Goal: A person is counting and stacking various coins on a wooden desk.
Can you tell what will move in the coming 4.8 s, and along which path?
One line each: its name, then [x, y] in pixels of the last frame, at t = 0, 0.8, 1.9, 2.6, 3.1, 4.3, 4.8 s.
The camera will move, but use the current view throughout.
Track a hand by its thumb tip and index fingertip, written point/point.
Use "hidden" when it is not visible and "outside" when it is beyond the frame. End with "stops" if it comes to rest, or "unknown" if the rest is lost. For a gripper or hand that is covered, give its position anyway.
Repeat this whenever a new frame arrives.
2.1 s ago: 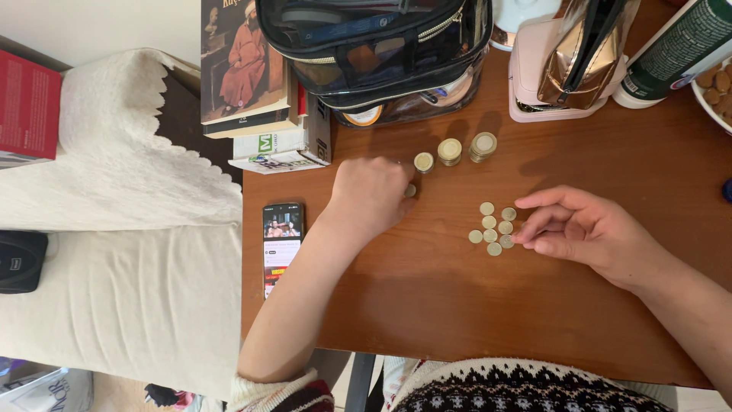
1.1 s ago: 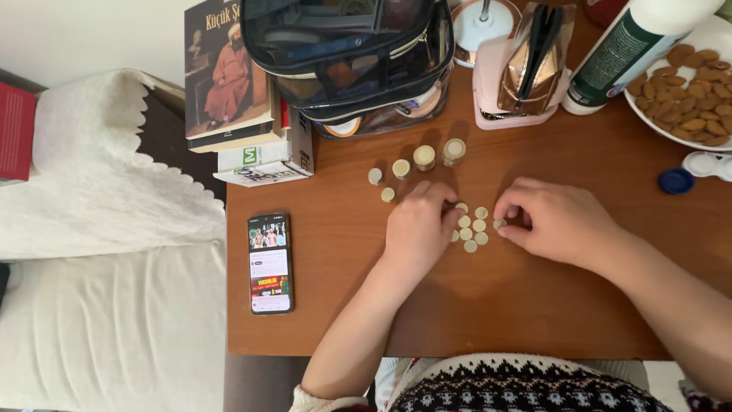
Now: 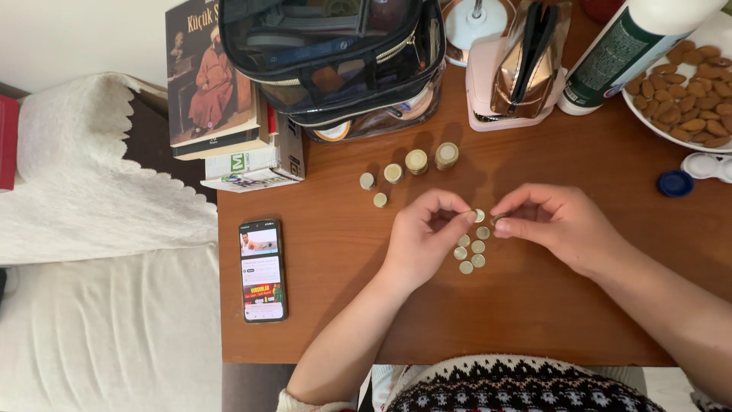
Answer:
left hand: [469, 219]/[464, 213] [484, 226]/[467, 212] [481, 228]/[470, 223] [483, 227]/[476, 219] [466, 244]/[465, 237] [483, 237]/[479, 230] [480, 241]/[469, 231]
right hand: [504, 226]/[496, 215] [508, 226]/[492, 210] [511, 217]/[497, 197] [504, 234]/[489, 218] [523, 215]/[505, 200] [505, 236]/[487, 214] [510, 223]/[496, 208]

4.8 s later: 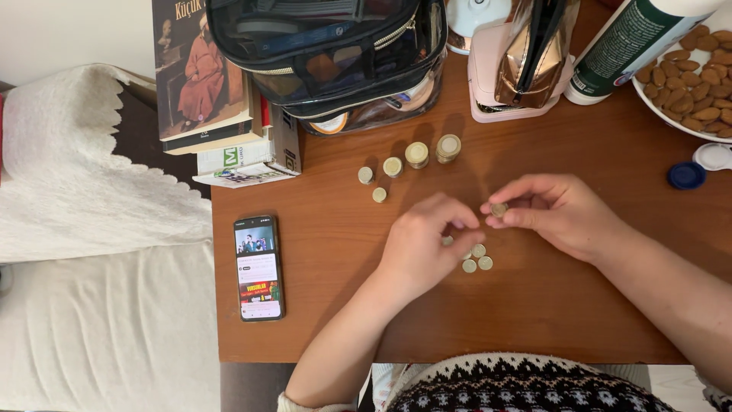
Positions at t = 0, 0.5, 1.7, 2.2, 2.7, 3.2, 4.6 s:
small brass coin stack: [499, 209] [497, 209] [496, 217] [495, 215] [494, 216] [491, 224] [490, 226]
small brass coin: [485, 263] [485, 263] [485, 263] [488, 264] [484, 215] hidden hidden
small brass coin: [464, 253] [464, 253] [464, 253] [464, 253] [464, 253] [464, 253] [483, 238]
left hand: [481, 235]/[470, 225] [477, 255]/[472, 249] [473, 230]/[462, 223] [484, 274]/[482, 265] [469, 219]/[469, 210] [481, 227]/[479, 223] [473, 243]/[477, 232]
right hand: [512, 216]/[497, 201] [511, 214]/[495, 200] [500, 229]/[487, 215] [504, 222]/[489, 207] [499, 226]/[482, 202] [496, 237]/[479, 211] [498, 232]/[481, 215]

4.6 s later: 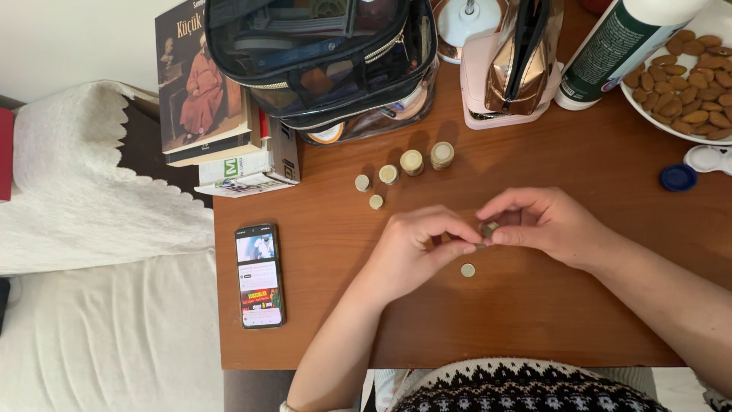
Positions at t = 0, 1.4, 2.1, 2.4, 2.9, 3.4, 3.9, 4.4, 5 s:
small brass coin: [468, 270] [476, 232] hidden hidden hidden hidden hidden hidden hidden
small brass coin: hidden hidden hidden [450, 249] [449, 245] [452, 217] hidden hidden hidden
left hand: [472, 248]/[475, 236] [470, 242]/[467, 235] [478, 234]/[476, 229] [459, 241]/[451, 229] [445, 253]/[442, 245] [452, 221]/[454, 209] [474, 239]/[476, 231] [486, 244]/[493, 212] [487, 244]/[492, 215]
right hand: [498, 237]/[481, 220] [497, 231]/[480, 218] [496, 243]/[478, 223] [497, 239]/[480, 226] [496, 239]/[479, 226] [495, 236]/[477, 217] [495, 244]/[477, 215] [498, 240]/[481, 202] [500, 239]/[481, 203]

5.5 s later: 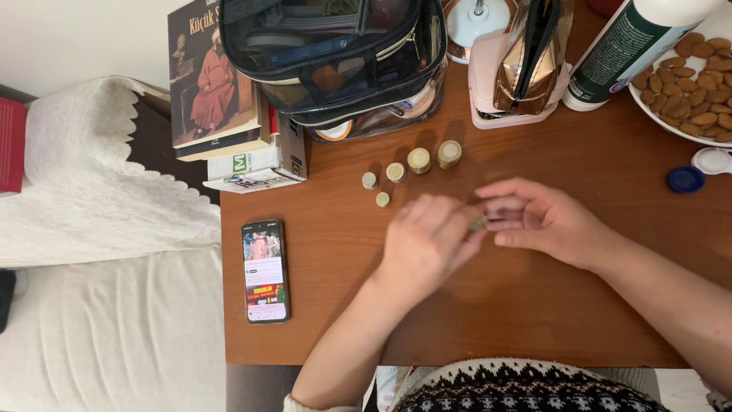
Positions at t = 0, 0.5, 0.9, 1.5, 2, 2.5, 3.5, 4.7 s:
small brass coin stack: [478, 223] [455, 214] [440, 209] [420, 201] [415, 200] [420, 201] [431, 203] [508, 155]
left hand: [476, 234]/[476, 213] [407, 218]/[405, 210] [403, 214]/[408, 209] [429, 207]/[412, 196] [425, 203]/[407, 210] [417, 216]/[414, 192] [436, 206]/[417, 212] [511, 166]/[494, 155]
right hand: [498, 238]/[475, 195] [499, 231]/[481, 194] [499, 235]/[481, 192] [503, 235]/[484, 193] [507, 238]/[487, 197] [507, 239]/[487, 198] [505, 234]/[486, 196] [525, 181]/[518, 156]

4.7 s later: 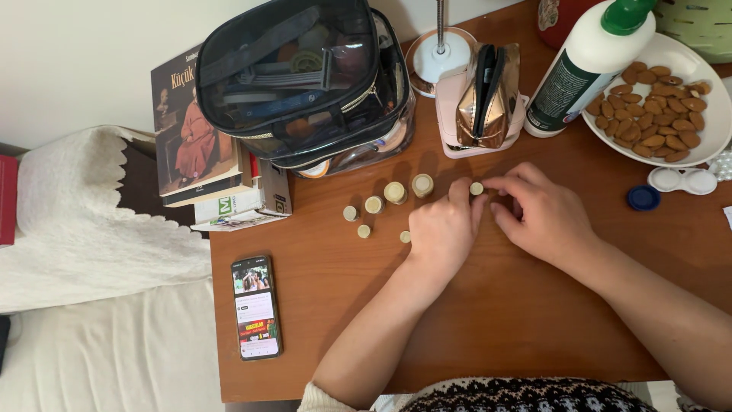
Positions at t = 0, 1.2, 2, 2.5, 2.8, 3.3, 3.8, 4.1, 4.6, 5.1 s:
small brass coin stack: [364, 231] [364, 231] [364, 231] [364, 231] [364, 231] [364, 231] [374, 236] [404, 237] [472, 219] [497, 209]
small brass coin: [405, 237] [430, 246] hidden hidden hidden hidden hidden hidden hidden hidden
left hand: [483, 196]/[466, 186] [427, 248]/[418, 242] [475, 201]/[475, 185] [477, 213]/[474, 200] [463, 256]/[464, 246] [392, 245]/[371, 238] [386, 240]/[369, 236] [412, 244]/[398, 237] [474, 229]/[462, 216] [497, 217]/[484, 206]
right hand: [496, 210]/[488, 187] [474, 204]/[483, 191] [483, 205]/[487, 187] [481, 207]/[487, 192] [483, 214]/[491, 188] [465, 271]/[460, 257] [457, 274]/[450, 258] [462, 266]/[447, 244] [500, 251]/[486, 219] [518, 242]/[507, 209]

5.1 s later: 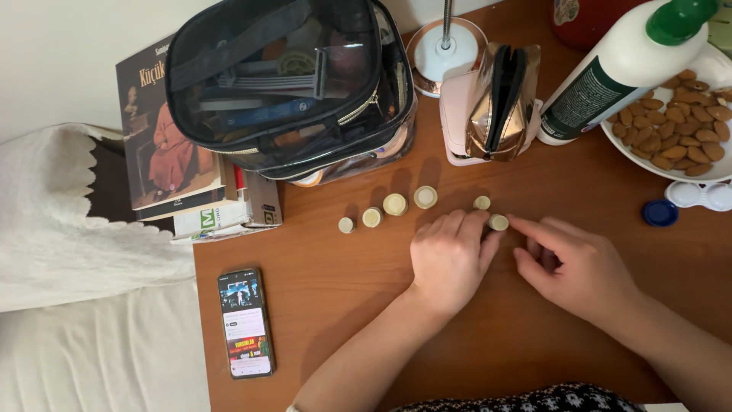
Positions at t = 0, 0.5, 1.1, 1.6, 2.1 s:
small brass coin: hidden hidden [462, 231] [488, 234] [494, 229]
left hand: [497, 230]/[484, 219] [497, 237]/[478, 230] [468, 237]/[456, 224] [482, 241]/[477, 228] [492, 237]/[491, 222]
right hand: [519, 256]/[508, 221] [523, 246]/[518, 218] [517, 247]/[520, 238] [500, 238]/[503, 209] [502, 236]/[505, 214]

